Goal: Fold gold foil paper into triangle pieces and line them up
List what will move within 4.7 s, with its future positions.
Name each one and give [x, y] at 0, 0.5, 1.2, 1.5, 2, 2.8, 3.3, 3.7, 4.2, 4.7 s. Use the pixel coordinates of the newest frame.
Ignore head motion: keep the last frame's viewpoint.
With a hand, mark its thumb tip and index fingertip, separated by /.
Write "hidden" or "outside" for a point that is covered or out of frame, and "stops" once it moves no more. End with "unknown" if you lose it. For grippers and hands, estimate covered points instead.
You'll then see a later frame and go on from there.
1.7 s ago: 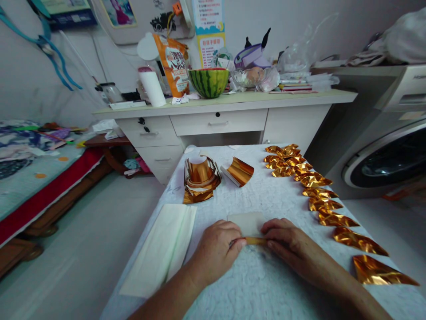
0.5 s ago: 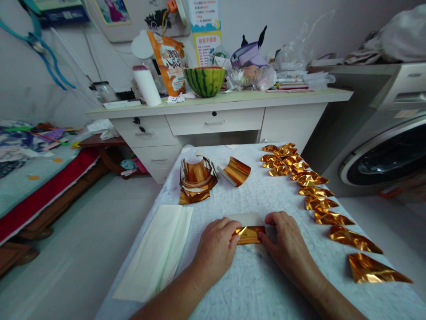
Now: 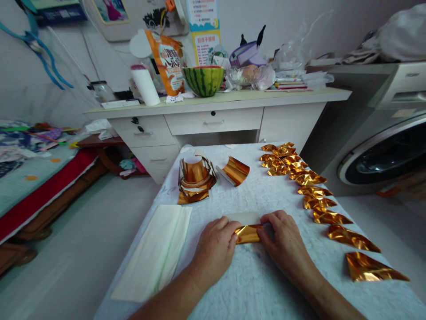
left hand: [234, 236]/[243, 230] [230, 234]/[222, 224] [233, 233]/[229, 230] [235, 229]/[232, 222] [234, 223]/[235, 221] [234, 224]/[235, 225] [235, 222]/[237, 225] [236, 223]/[239, 223] [235, 224]/[238, 223] [232, 227]/[227, 211]
right hand: [262, 229]/[260, 224] [262, 229]/[261, 225] [261, 227]/[260, 222] [262, 219]/[262, 225] [262, 220]/[261, 226] [264, 222]/[263, 226] [264, 221]/[264, 225] [263, 222]/[262, 222] [262, 221]/[263, 216] [262, 222]/[266, 215]

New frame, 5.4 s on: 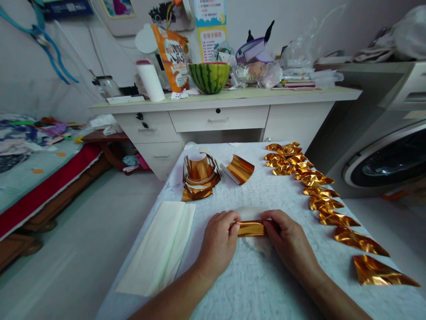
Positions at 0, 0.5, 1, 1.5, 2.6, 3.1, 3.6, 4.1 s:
left hand: [236, 226]/[242, 226] [234, 230]/[242, 231] [238, 231]/[246, 236] [239, 237]/[243, 233] [231, 239]/[242, 232] [237, 244]/[245, 234] [241, 238]/[245, 240] [235, 225]/[242, 228]
right hand: [266, 222]/[261, 221] [265, 226]/[256, 223] [265, 227]/[262, 227] [250, 234]/[255, 234] [272, 234]/[274, 222] [272, 236]/[269, 226] [270, 238]/[259, 234] [271, 230]/[265, 233]

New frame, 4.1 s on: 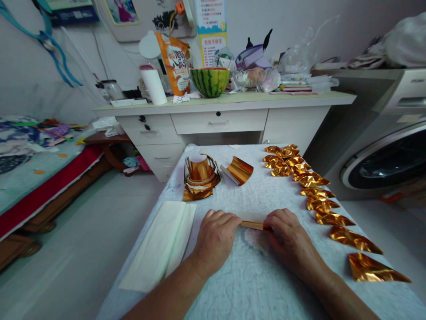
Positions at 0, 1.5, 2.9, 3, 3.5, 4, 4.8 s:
left hand: [234, 224]/[241, 227] [248, 243]/[247, 246] [242, 237]/[245, 239] [242, 237]/[245, 239] [240, 239]/[245, 239] stops
right hand: [270, 229]/[264, 232] [257, 241]/[256, 246] [260, 234]/[261, 242] [260, 234]/[261, 242] [260, 236]/[258, 238] [252, 237]/[259, 237] [270, 237]/[257, 213]

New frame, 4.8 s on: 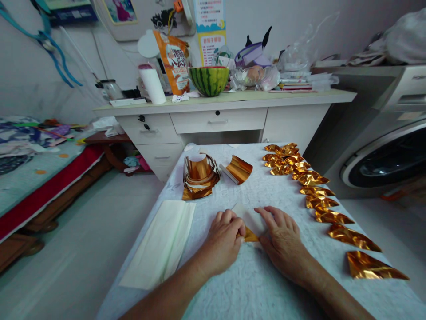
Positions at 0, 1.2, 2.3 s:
gold foil sheet with white backing: [251, 227] [245, 227] [249, 217]
left hand: [238, 238]/[243, 238] [230, 222]/[231, 205] [234, 220]/[228, 209]
right hand: [269, 235]/[256, 212] [258, 234]/[257, 219] [259, 220]/[257, 222]

